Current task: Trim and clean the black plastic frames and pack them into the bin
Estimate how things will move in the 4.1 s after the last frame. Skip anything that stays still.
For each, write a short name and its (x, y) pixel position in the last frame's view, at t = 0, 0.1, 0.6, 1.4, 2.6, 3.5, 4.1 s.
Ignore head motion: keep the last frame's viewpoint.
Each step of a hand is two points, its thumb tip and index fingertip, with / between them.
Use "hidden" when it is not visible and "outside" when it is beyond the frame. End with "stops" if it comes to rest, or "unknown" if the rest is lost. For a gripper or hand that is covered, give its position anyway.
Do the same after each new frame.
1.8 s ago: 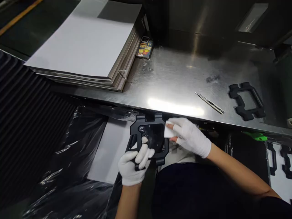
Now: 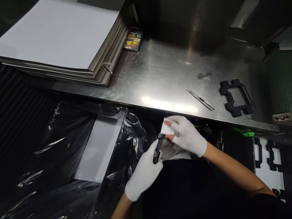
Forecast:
black plastic frame: (158, 148) (157, 151) (157, 152) (156, 153) (157, 137) (153, 156) (155, 141)
small white sponge block: (167, 128) (164, 135) (162, 138) (159, 140) (157, 155) (155, 148) (161, 134)
left hand: (161, 160)/(166, 144) (161, 161)/(166, 144) (160, 158)/(164, 140) (159, 155)/(162, 143) (162, 156)/(161, 137) (159, 155)/(160, 142) (157, 157)/(161, 143)
right hand: (164, 141)/(160, 126) (163, 142)/(159, 127) (163, 143)/(157, 129) (160, 143)/(155, 129) (158, 158)/(153, 144) (151, 158)/(147, 147) (158, 146)/(154, 131)

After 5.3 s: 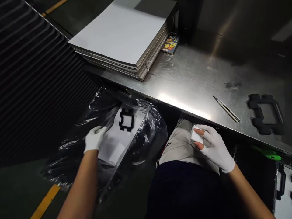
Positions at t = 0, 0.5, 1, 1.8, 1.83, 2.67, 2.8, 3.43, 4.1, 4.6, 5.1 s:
black plastic frame: (126, 119) (127, 116) (124, 115) (120, 114) stops
black plastic frame: (266, 114) (266, 114) (266, 114) (266, 114) (266, 114) (175, 139) (162, 143) (187, 150) (189, 151) (188, 150) (180, 156)
small white sponge block: (198, 135) (217, 141) (206, 112) (176, 66) (176, 65) (165, 56) stops
slim metal utility knife: (227, 109) (227, 109) (227, 109) (227, 109) (227, 109) (227, 109) (219, 101) (192, 157) (195, 159) (198, 158) (196, 172)
left hand: (110, 123)/(108, 124) (137, 118)/(134, 118) (124, 106)/(124, 108) (179, 71)/(173, 70) (178, 67)/(172, 67) unknown
right hand: (195, 141)/(193, 129) (215, 146)/(220, 142) (202, 117)/(207, 113) (245, 124)/(246, 116) (253, 126)/(255, 118) (210, 111)/(208, 112) (216, 106)/(218, 104) (193, 160)/(193, 167) (194, 158)/(193, 167) (202, 158)/(202, 171) (199, 173)/(201, 184)

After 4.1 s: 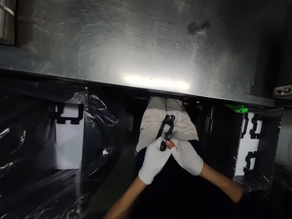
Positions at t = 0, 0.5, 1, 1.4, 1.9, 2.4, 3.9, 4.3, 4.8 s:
black plastic frame: (166, 131) (164, 130) (159, 138) (159, 138) (158, 138) (156, 137) (128, 50) (140, 57) (141, 58)
slim metal utility knife: (168, 142) (169, 141) (172, 152) (172, 152) (172, 152) (175, 147) (204, 68) (157, 81) (169, 62)
left hand: (170, 144)/(167, 149) (170, 145)/(167, 145) (172, 152)/(163, 153) (171, 152)/(163, 154) (171, 152)/(162, 156) (170, 148)/(161, 154) (107, 54)/(127, 60) (150, 58)/(149, 62) (155, 58)/(154, 61)
right hand: (167, 141)/(168, 150) (171, 142)/(176, 151) (174, 153)/(178, 160) (174, 153)/(178, 158) (173, 153)/(177, 160) (177, 148)/(180, 157) (207, 78)/(199, 73) (162, 83)/(161, 78) (174, 65)/(173, 69)

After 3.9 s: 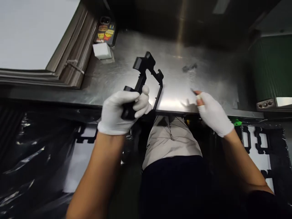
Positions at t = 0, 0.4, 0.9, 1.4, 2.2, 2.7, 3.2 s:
black plastic frame: (144, 85) (158, 81) (161, 81) (147, 97) (166, 120) (196, 137) (263, 174)
slim metal utility knife: (195, 93) (163, 104) (171, 90) (187, 90) stops
left hand: (142, 98)/(148, 97) (159, 94)/(159, 95) (162, 93)/(161, 94) (122, 106)/(128, 108) (175, 142)/(176, 127) (201, 163)/(200, 150) (177, 128)/(175, 128)
right hand: (197, 100)/(192, 96) (167, 105)/(166, 101) (174, 93)/(174, 94) (175, 89)/(167, 83) (163, 125)/(155, 125) (194, 144)/(186, 142) (258, 168)/(260, 176)

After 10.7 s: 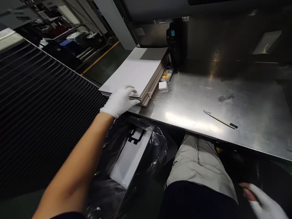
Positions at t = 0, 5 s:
large white separator sheet: (135, 72) outside
left hand: (140, 101)/(139, 95) (218, 157)/(211, 158)
right hand: (239, 196)/(235, 185) outside

